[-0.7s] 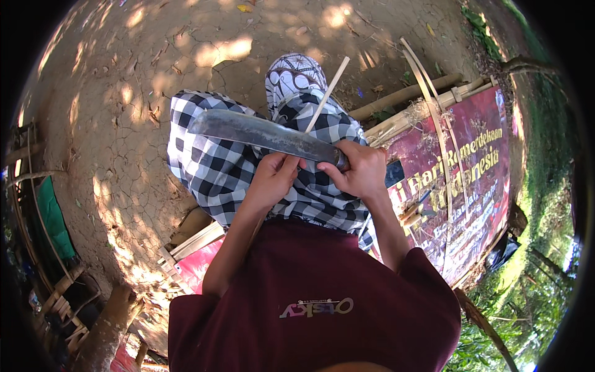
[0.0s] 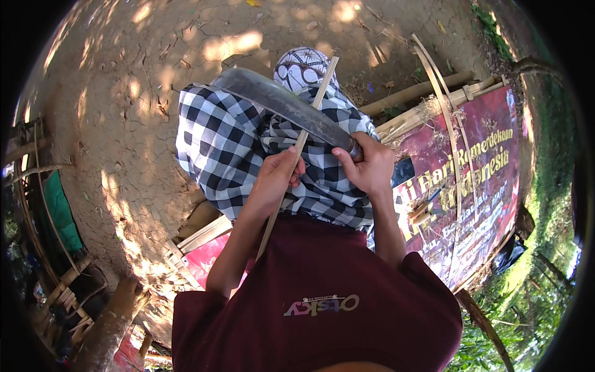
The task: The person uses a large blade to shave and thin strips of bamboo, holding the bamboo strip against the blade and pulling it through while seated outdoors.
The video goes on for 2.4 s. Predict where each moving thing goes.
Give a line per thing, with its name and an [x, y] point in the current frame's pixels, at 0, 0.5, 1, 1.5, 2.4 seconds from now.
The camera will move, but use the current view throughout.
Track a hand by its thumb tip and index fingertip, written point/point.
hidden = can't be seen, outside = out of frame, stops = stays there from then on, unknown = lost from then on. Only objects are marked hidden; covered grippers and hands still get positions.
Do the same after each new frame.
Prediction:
large steel machete: [290, 107] [270, 160] [349, 90] [277, 142] [250, 163]
thin bamboo strip: [297, 152] [302, 162] [291, 169] [302, 164] [292, 163]
left hand: [292, 146]/[301, 169] [295, 161]/[296, 181] [285, 162]/[288, 183] [291, 163]/[293, 186] [285, 166]/[291, 173]
right hand: [333, 149]/[351, 142] [315, 175]/[340, 161] [369, 139]/[377, 142] [325, 166]/[345, 156] [298, 182]/[321, 167]

